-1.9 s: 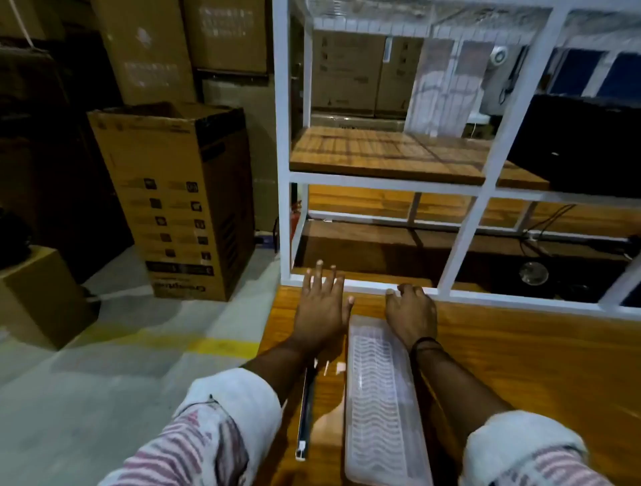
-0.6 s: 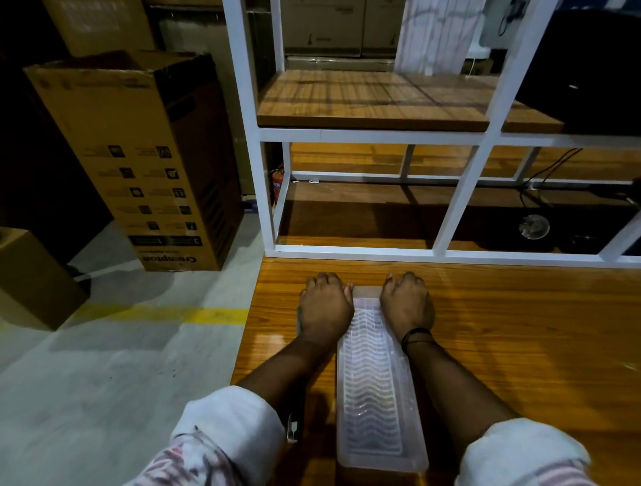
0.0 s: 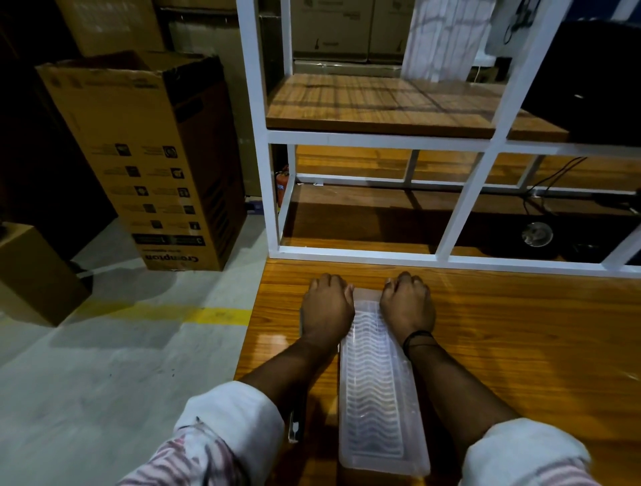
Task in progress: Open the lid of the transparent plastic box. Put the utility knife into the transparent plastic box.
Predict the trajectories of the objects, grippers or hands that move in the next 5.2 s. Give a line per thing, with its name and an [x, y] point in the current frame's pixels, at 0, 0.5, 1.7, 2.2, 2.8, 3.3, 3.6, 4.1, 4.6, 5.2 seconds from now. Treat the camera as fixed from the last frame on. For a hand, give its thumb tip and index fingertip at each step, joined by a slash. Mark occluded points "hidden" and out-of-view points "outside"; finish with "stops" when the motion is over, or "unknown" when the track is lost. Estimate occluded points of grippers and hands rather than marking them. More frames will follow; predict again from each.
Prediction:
transparent plastic box with hinged lid: [378, 373] [376, 374] [372, 354] [375, 356] [367, 357] [366, 357] [366, 359] [365, 358] stops
metal utility knife: [296, 417] [296, 417] [296, 417] [296, 417] [296, 417] [296, 417] [296, 417] [296, 417] [296, 417] [276, 375]
left hand: [350, 283]/[342, 286] [330, 318]/[343, 327] [344, 341]/[337, 315] [343, 342]/[342, 318] [336, 342]/[337, 316] [333, 345]/[337, 319] [335, 344]/[337, 320] [334, 345]/[335, 321] [317, 348]/[316, 333] [305, 371]/[286, 372]
right hand: [391, 280]/[397, 284] [348, 332]/[370, 312] [337, 324]/[378, 297] [405, 296]/[390, 305] [443, 310]/[409, 306] [437, 331]/[429, 323] [437, 337]/[431, 331] [418, 330]/[415, 316] [351, 353]/[366, 317] [351, 351]/[366, 317]

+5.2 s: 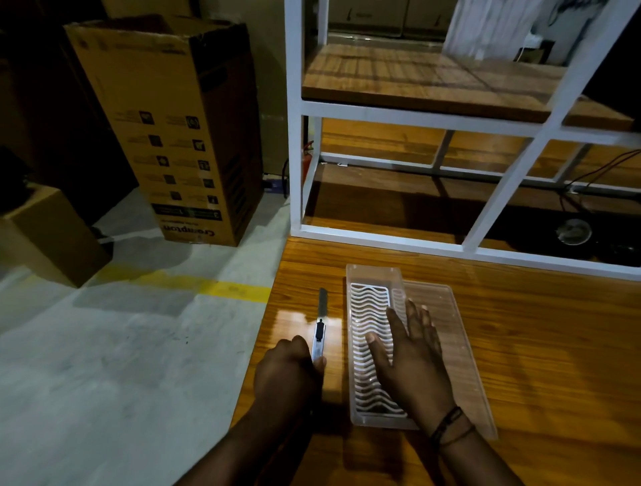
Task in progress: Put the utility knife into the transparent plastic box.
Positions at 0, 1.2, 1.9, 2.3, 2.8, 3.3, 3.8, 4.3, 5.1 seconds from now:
metal utility knife: [317, 353] [316, 341] [327, 318] [328, 318] [335, 314] stops
left hand: [325, 351]/[306, 350] [324, 342]/[312, 346] [332, 325]/[320, 321] [333, 323]/[323, 319] [351, 357]/[330, 295] [347, 385]/[332, 290] [348, 381]/[330, 289] [349, 375]/[328, 284] [347, 368]/[327, 282]
right hand: [375, 335]/[391, 302] [337, 289]/[337, 279] [331, 275]/[326, 290] [328, 286]/[325, 291] [335, 286]/[333, 282] [340, 288]/[337, 280] [337, 300]/[337, 279] [337, 314]/[335, 286] [335, 327]/[336, 295]

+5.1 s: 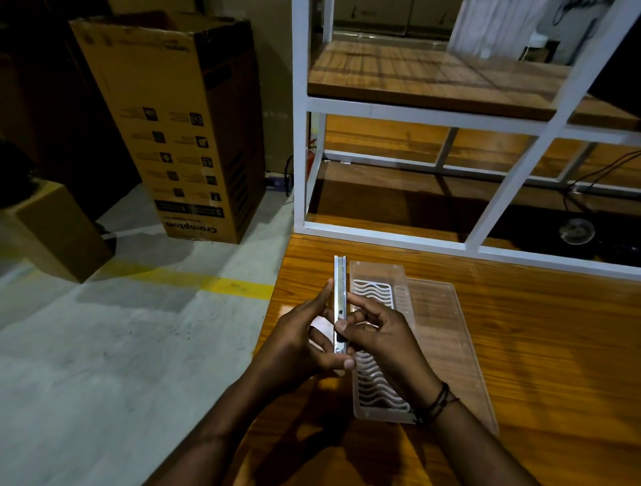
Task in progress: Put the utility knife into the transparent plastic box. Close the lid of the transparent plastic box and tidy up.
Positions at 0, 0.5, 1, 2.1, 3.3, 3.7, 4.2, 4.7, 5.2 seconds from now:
metal utility knife: [340, 306] [344, 301] [349, 304] [379, 321] [382, 328] stops
left hand: [350, 362]/[331, 277] [351, 359]/[333, 276] [352, 360]/[338, 280] [359, 354]/[357, 306] [359, 355]/[355, 306] [358, 355]/[358, 306] [355, 357]/[360, 308] [356, 357]/[358, 307] [354, 359]/[361, 316]
right hand: [339, 322]/[340, 290] [345, 318]/[339, 299] [344, 325]/[342, 299] [370, 339]/[365, 325] [419, 320]/[424, 309] [427, 364]/[463, 347] [443, 341]/[433, 328] [400, 320]/[413, 308] [349, 341]/[390, 301]

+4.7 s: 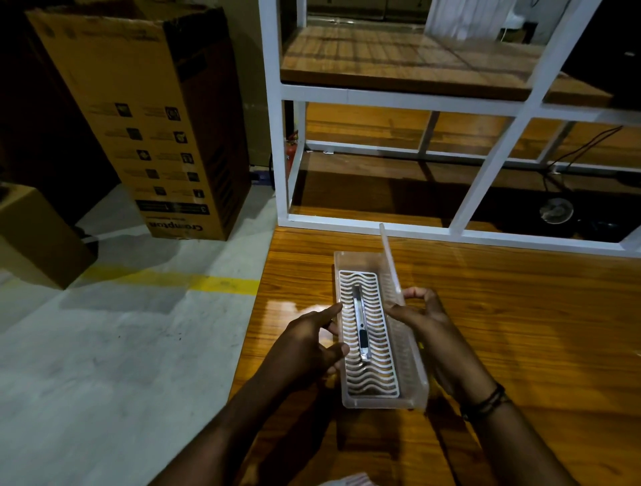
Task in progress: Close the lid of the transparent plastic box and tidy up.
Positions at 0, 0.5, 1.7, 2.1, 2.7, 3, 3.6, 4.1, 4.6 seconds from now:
transparent plastic box with hinged lid: [372, 327] [366, 326] [367, 317] [362, 312] [364, 311] [363, 312] [360, 319] stops
left hand: [343, 348]/[343, 297] [341, 349]/[346, 306] [350, 375]/[331, 296] [340, 384]/[320, 304] [326, 366]/[338, 319] [332, 309]/[332, 312] [330, 287]/[336, 293] [331, 276]/[324, 240] [333, 276]/[334, 235]
right hand: [384, 308]/[397, 295] [334, 332]/[375, 289] [350, 308]/[383, 277] [388, 365]/[388, 355] [393, 375]/[395, 366] [391, 314]/[393, 329] [386, 285]/[389, 294] [383, 275]/[391, 248] [387, 277]/[382, 242]

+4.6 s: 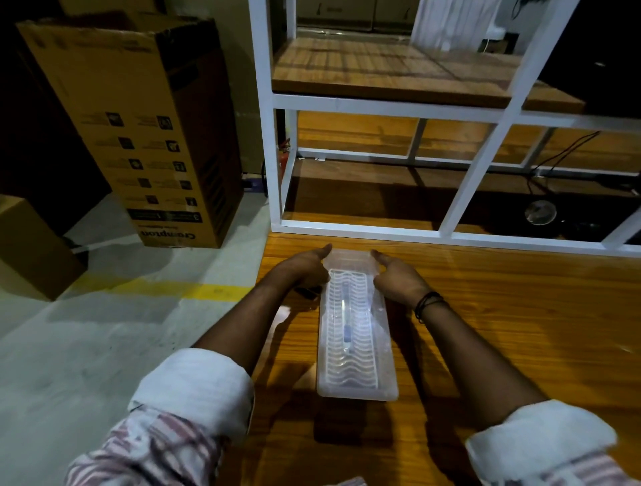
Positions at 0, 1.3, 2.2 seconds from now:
left hand: [327, 280]/[327, 239] [329, 300]/[326, 271] [331, 299]/[329, 270]
right hand: [380, 279]/[374, 245] [359, 304]/[362, 280] [359, 303]/[360, 278]

